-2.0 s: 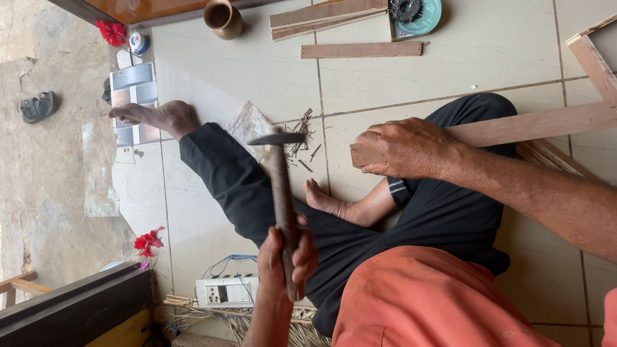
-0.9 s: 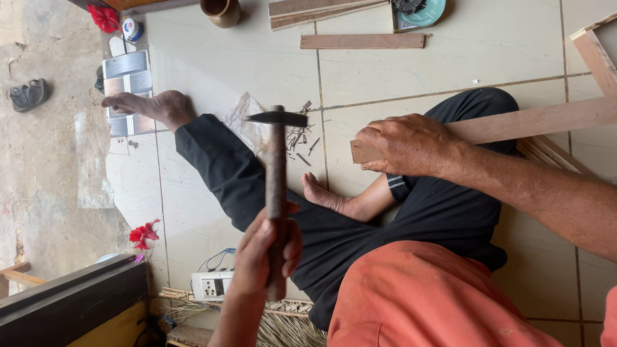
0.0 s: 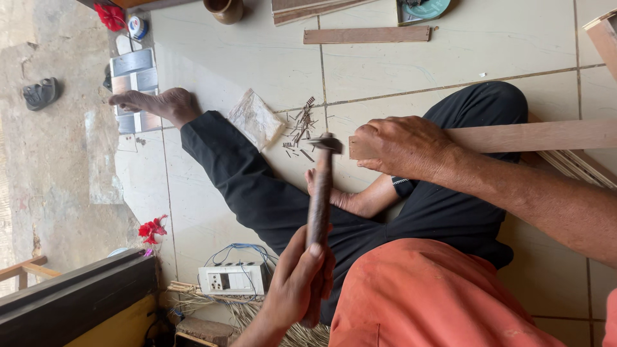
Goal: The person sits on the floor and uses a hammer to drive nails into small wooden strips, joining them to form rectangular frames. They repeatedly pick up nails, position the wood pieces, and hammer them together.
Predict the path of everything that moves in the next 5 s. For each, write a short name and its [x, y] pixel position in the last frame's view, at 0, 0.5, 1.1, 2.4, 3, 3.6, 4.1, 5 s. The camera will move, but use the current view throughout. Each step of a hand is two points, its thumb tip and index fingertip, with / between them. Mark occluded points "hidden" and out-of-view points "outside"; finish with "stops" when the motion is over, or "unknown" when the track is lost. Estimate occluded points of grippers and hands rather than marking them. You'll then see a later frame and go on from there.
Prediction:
hammer: [319, 210] [317, 207] [247, 266] [325, 202] [346, 185] [351, 190] stops
L-shaped joined wooden strips: [516, 138] [520, 139] [524, 143] [520, 139] [416, 91] [386, 110] [407, 121] [428, 74]
left hand: [310, 249]/[323, 230] [316, 245]/[330, 223] [316, 256]/[327, 229] [324, 239]/[332, 227] [359, 205]/[344, 190] [361, 181]/[346, 161] [381, 150]/[359, 128] [345, 174]/[364, 158]
right hand: [363, 167]/[367, 139] [362, 170]/[365, 138] [365, 169]/[370, 141] [368, 173]/[373, 143] [446, 101]/[436, 66] [398, 122]/[382, 90] [383, 134]/[375, 105] outside

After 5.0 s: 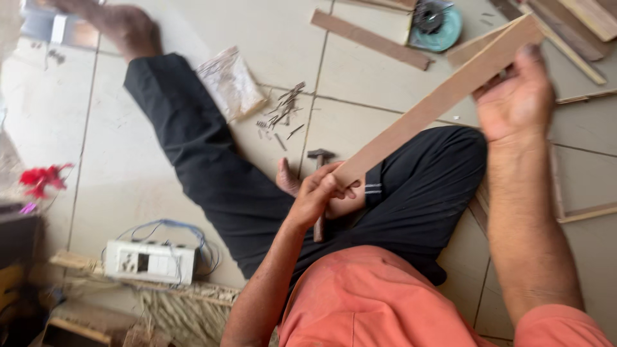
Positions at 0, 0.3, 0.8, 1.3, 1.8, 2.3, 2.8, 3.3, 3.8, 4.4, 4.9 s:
L-shaped joined wooden strips: [439, 101] [431, 109] [402, 117] [363, 105] [342, 109] [364, 122] [427, 76] [459, 55] [456, 65] [473, 51] [474, 61]
single plywood strip: [567, 48] [567, 48] [567, 48] [567, 48] [567, 48] [565, 52] [487, 83] [378, 126] [356, 130] [371, 131] [364, 118]
left hand: [332, 175]/[347, 162] [315, 161]/[339, 154] [318, 176]/[305, 146] [293, 153]/[282, 133] [275, 144]/[266, 124] [291, 144]/[277, 125] [329, 117]/[316, 96] [363, 105]/[345, 78] [369, 123]/[350, 91] [367, 116]/[349, 83] [371, 124]/[360, 95]
right hand: [528, 50]/[522, 33] [506, 80]/[526, 57] [470, 105]/[505, 79] [432, 143]/[456, 121] [497, 87]/[507, 75] [534, 60]/[535, 50] unknown

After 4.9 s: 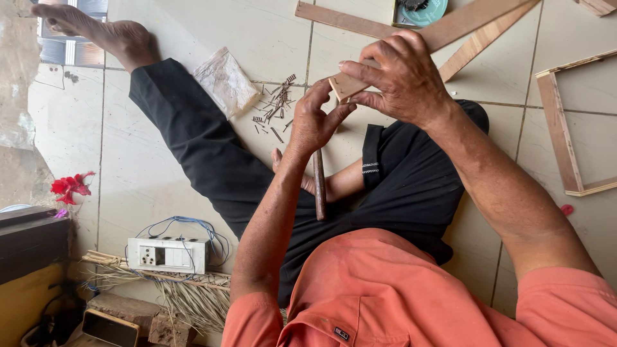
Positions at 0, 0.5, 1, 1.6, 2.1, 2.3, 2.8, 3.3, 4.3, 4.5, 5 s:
L-shaped joined wooden strips: [448, 31] [462, 41] [461, 39] [458, 37] [451, 35] [443, 37] [449, 34] [447, 38] [443, 46] [446, 47] [452, 50]
single plywood strip: [339, 101] [339, 93] [341, 95] [346, 91] [347, 91] [346, 92] [347, 90] [345, 91] [343, 96] [344, 97] [342, 107]
left hand: [355, 108]/[342, 79] [363, 108]/[346, 77] [374, 103]/[354, 72] [382, 95]/[358, 67] [385, 95]/[361, 68] [384, 95]/[361, 68] [386, 94]/[362, 66] [382, 94]/[358, 66] [377, 108]/[358, 73] [361, 91]/[364, 67] [363, 87]/[375, 77]
right hand: [350, 106]/[342, 68] [364, 96]/[359, 61] [368, 104]/[361, 63] [379, 95]/[364, 61] [379, 95]/[363, 60] [376, 99]/[358, 60] [378, 97]/[361, 59] [376, 91]/[357, 58] [369, 99]/[368, 71] [372, 96]/[366, 71] [372, 107]/[357, 76]

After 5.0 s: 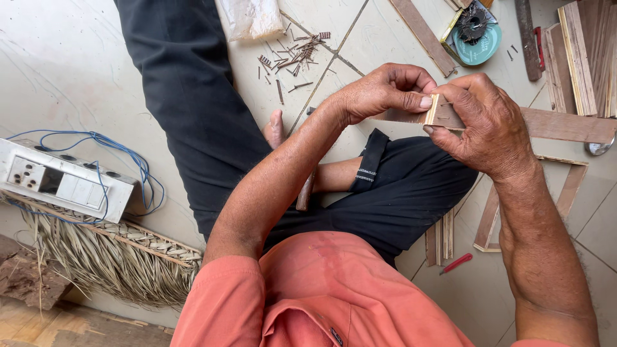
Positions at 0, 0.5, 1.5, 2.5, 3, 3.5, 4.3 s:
L-shaped joined wooden strips: [550, 124] [545, 122] [539, 124] [533, 124] [535, 125] stops
single plywood strip: [405, 115] [403, 114] [402, 99] [388, 111] [391, 112] [394, 114] [395, 116]
left hand: [428, 102]/[436, 96] [426, 100]/[434, 94] [412, 115]/[419, 91] [411, 106]/[422, 94] [414, 106]/[425, 96] [414, 110]/[427, 98] [417, 110]/[427, 104]

